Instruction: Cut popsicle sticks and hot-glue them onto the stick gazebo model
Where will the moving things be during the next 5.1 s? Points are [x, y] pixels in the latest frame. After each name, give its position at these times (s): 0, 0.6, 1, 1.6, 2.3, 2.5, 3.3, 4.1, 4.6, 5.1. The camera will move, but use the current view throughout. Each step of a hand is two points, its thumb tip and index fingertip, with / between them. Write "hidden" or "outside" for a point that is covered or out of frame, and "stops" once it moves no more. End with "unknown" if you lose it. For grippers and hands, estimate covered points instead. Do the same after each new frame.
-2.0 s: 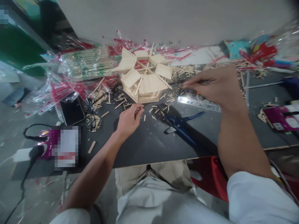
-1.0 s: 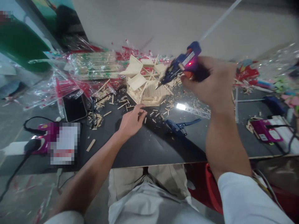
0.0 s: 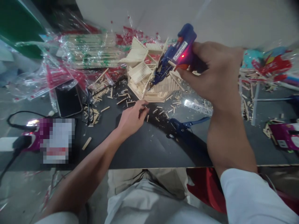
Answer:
blue hot glue gun: [178, 55] [180, 52] [199, 41] [208, 98] stops
short cut stick piece: hidden hidden hidden hidden [143, 106] [143, 104] [147, 90] stops
left hand: [145, 110]/[146, 105] [146, 111]/[146, 105] [148, 108]/[148, 108] [153, 114]/[149, 109] [145, 112]/[147, 101] [140, 103]/[146, 100] [146, 109]/[143, 92] stops
right hand: [180, 70]/[179, 58] [180, 66]/[182, 51] [187, 64]/[199, 43] [205, 93]/[214, 94] [148, 113]/[144, 115] [148, 105]/[143, 108] [148, 90]/[146, 89] [150, 88]/[146, 90] [147, 92]/[146, 91] [148, 91]/[145, 93]

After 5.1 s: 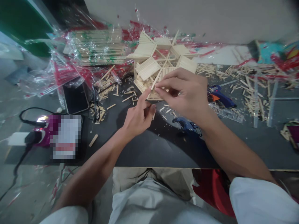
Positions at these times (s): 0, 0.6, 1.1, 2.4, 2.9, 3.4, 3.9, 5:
left hand: [154, 108]/[151, 88] [153, 107]/[151, 89] [153, 107]/[151, 88] [154, 108]/[153, 90] [153, 109]/[153, 91] [153, 110]/[156, 104] [149, 108]/[153, 106] [149, 108]/[153, 106]
right hand: [157, 88]/[154, 90] [157, 89]/[155, 90] [157, 89]/[154, 92] [159, 89]/[155, 91] [176, 69]/[177, 81] [230, 45]/[240, 48] [176, 97]/[163, 81] [173, 88]/[167, 83]

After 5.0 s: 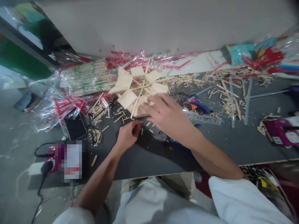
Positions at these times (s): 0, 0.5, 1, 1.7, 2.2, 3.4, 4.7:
left hand: [137, 126]/[141, 123] [138, 125]/[141, 123] [138, 127]/[142, 124] [139, 126]/[141, 124] [139, 126]/[142, 124] [155, 130]/[155, 118] [145, 114]/[143, 117]
right hand: [149, 115]/[144, 110] [149, 144]/[147, 148] [166, 166]/[164, 171] [153, 107]/[151, 90] [144, 101]/[146, 97] [240, 167]/[237, 171] [207, 144]/[209, 144]

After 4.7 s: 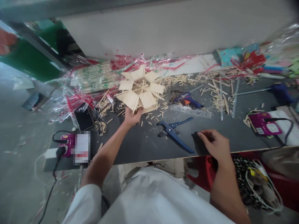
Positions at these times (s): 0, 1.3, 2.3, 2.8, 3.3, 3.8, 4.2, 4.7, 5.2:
bunch of wooden chopsticks: hidden hidden [111, 77] [115, 90] [120, 107] [128, 131] [118, 129] [136, 131] [140, 130]
clear green-printed chopstick wrapper: hidden hidden [110, 77] [113, 90] [119, 108] [127, 135] [117, 132] [135, 134] [136, 135]
right hand: [198, 134]/[201, 135] [199, 129]/[196, 128] [198, 128]/[195, 127] [198, 128]/[195, 127] [199, 128]/[196, 127] [202, 131]/[199, 128] [201, 132]/[199, 130] [140, 144]/[137, 135] [135, 137]/[135, 139]

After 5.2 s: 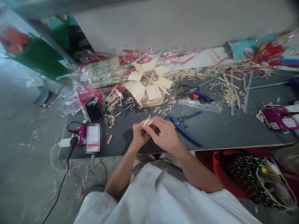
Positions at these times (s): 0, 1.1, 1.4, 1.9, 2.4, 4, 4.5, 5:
blue cutting pliers: [181, 126] [181, 126] [181, 126] [181, 126] [181, 126] [181, 126] [183, 122] [192, 122]
bunch of wooden chopsticks: [148, 122] [162, 125] [149, 127] [155, 125] [149, 125] stops
single wooden chopstick: hidden hidden [150, 130] [158, 127] [164, 133] [159, 133] [150, 135] [150, 135]
pair of wooden chopsticks: hidden hidden hidden hidden hidden hidden [107, 137] [145, 151]
clear green-printed chopstick wrapper: [144, 126] [136, 118] [138, 120] [144, 126] [129, 32] hidden hidden hidden
clear green-printed chopstick wrapper: hidden hidden hidden hidden hidden hidden [108, 137] [145, 152]
left hand: [154, 126]/[148, 132] [133, 121]/[129, 124] [134, 122]/[131, 124] [142, 127]/[142, 128] [126, 37]/[124, 51] unknown
right hand: [145, 125]/[145, 128] [186, 116]/[181, 121] [166, 124]/[164, 126] [172, 123]/[170, 125] [181, 135]/[179, 136] [175, 135]/[173, 136] [168, 129]/[166, 126] [189, 125]/[191, 119]

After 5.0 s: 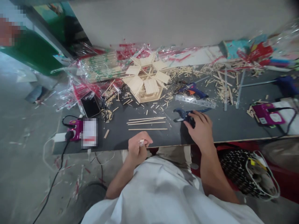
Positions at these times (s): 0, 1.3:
pair of wooden chopsticks: [142, 142] [159, 136]
clear green-printed chopstick wrapper: [142, 144] [117, 51]
left hand: [143, 141]/[150, 145] [117, 49]/[106, 57]
right hand: [185, 120]/[187, 115] [173, 131]/[171, 133]

